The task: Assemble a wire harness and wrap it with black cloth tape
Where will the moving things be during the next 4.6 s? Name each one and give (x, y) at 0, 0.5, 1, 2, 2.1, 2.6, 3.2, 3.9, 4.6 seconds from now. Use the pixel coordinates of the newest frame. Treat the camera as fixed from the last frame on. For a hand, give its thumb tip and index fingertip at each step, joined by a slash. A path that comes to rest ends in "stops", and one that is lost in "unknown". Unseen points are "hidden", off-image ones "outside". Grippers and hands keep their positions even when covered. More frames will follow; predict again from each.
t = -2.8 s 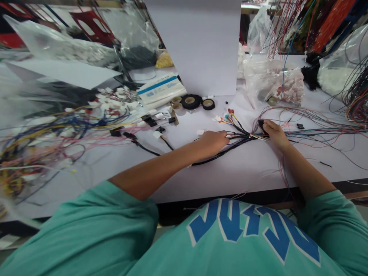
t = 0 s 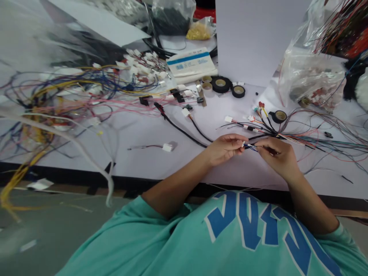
left hand: (247, 144)/(247, 141) (247, 150)/(246, 143) (247, 152)/(245, 145) (251, 154)/(247, 147) (251, 154)/(248, 148) (245, 151)/(245, 144) (249, 151)/(246, 145) (249, 154)/(247, 148) (246, 154)/(247, 149)
right hand: (258, 147)/(252, 149) (256, 148)/(254, 154) (254, 150)/(253, 156) (255, 151)/(251, 157) (254, 152)/(251, 158) (272, 132)/(265, 135) (257, 148)/(248, 144) (258, 150)/(257, 154) (258, 153)/(258, 158)

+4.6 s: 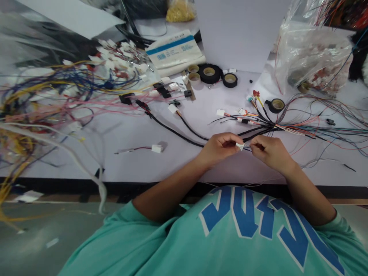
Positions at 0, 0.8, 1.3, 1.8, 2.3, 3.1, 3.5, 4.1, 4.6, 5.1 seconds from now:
small white plastic connector: (240, 146) (241, 149) (240, 148) (226, 141) (222, 139) (222, 142) (222, 143) (220, 137) stops
left hand: (241, 149)/(243, 144) (243, 149)/(241, 147) (241, 148)/(238, 149) (228, 138)/(229, 136) (229, 135)/(223, 135) (227, 139)/(222, 136) (229, 146)/(230, 147) (227, 137)/(227, 140) stops
right hand: (254, 148)/(254, 152) (245, 148)/(244, 153) (242, 148)/(241, 154) (267, 143)/(267, 144) (305, 126)/(299, 126) (296, 130)/(292, 130) (289, 132)/(286, 128) (294, 124)/(288, 123) (293, 133)/(288, 131) (289, 131)/(286, 131)

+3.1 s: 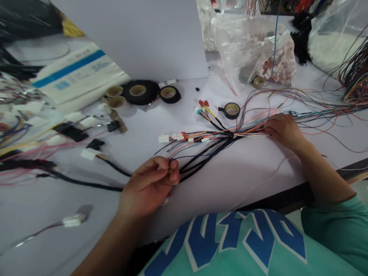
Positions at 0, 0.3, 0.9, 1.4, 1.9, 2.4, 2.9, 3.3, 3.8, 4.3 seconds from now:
small white plastic connector: (172, 177) (174, 177) (170, 169) (170, 171) (168, 169) (168, 166) (173, 167) (173, 164) (173, 160) (174, 156)
left hand: (174, 173)/(166, 172) (186, 176)/(187, 177) (179, 166)/(182, 168) (179, 168)/(183, 170) (178, 165)/(181, 168) (179, 163)/(181, 164) (181, 162)/(185, 162) (186, 158)/(187, 155) (186, 155)/(186, 152) (186, 154)/(187, 151)
right hand: (264, 128)/(262, 128) (257, 132)/(253, 128) (260, 122)/(255, 122) (261, 133)/(256, 131) (257, 131)/(255, 132) (248, 134)/(248, 129) (249, 126)/(251, 129) (252, 125)/(251, 129) (259, 128)/(256, 132) (256, 125)/(257, 129)

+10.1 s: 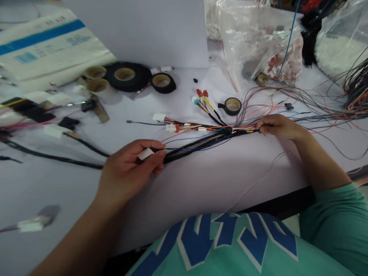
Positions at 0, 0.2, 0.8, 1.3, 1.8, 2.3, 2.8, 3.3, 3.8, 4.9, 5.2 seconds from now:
small white plastic connector: (146, 154) (145, 154) (146, 153) (147, 152) (154, 151) (154, 152) (150, 154) (148, 155) stops
left hand: (164, 152)/(162, 148) (164, 151)/(162, 147) (164, 152)/(163, 148) (166, 151)/(164, 148) (169, 150)/(169, 148) (169, 150)/(171, 148) (168, 151)/(165, 150) stops

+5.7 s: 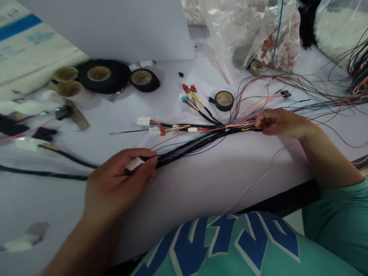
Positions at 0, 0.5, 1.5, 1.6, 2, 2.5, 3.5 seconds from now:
small white plastic connector: (135, 164) (135, 164) (145, 166) stops
left hand: (155, 159)/(152, 154) (155, 158)/(152, 154) (226, 161)/(233, 157) (236, 152)/(240, 149) (247, 134)/(245, 132) (248, 129)/(251, 133) (250, 136)/(252, 134)
right hand: (262, 132)/(256, 131) (260, 134)/(257, 132) (260, 129)/(258, 133) (260, 130)/(259, 134) (260, 131)/(264, 136) stops

